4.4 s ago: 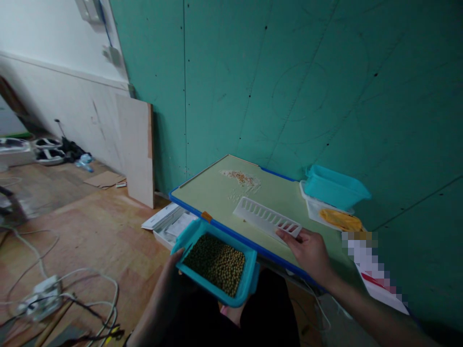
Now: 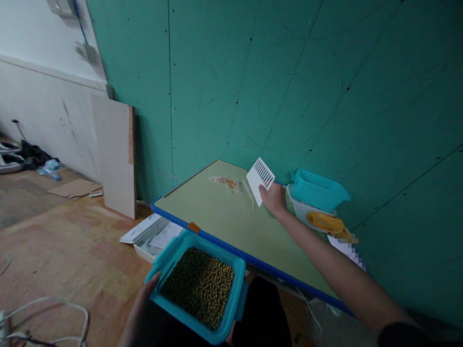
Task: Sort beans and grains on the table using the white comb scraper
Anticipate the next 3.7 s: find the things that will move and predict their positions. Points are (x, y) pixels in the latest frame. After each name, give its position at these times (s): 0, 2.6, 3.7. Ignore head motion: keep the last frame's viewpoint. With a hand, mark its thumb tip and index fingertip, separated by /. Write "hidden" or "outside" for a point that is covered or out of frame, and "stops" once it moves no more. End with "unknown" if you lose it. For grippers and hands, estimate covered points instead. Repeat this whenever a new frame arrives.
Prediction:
white comb scraper: (260, 179) (243, 166) (236, 172)
left hand: (161, 273)/(161, 261) (166, 266)/(170, 250) (163, 268)/(168, 261)
right hand: (261, 188)/(261, 191) (247, 171)/(248, 173) (243, 177)/(243, 176)

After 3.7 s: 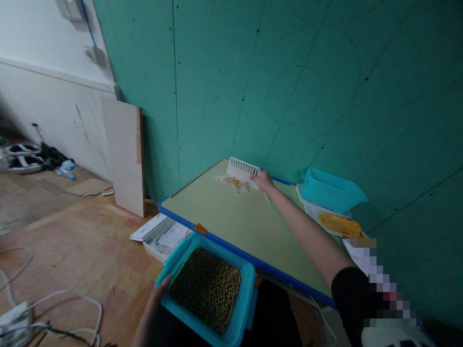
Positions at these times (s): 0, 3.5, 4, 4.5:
white comb scraper: (243, 172) (241, 174) (265, 181) (257, 185)
teal tub of green and yellow beans: (206, 289) (207, 290) (213, 289) (218, 288)
pile of mixed beans and grains: (235, 183) (232, 199) stops
left hand: (171, 271)/(176, 263) (173, 262)/(179, 250) unknown
right hand: (250, 177)/(250, 176) (247, 181)/(250, 182) (270, 187)/(270, 189) (263, 190)/(265, 191)

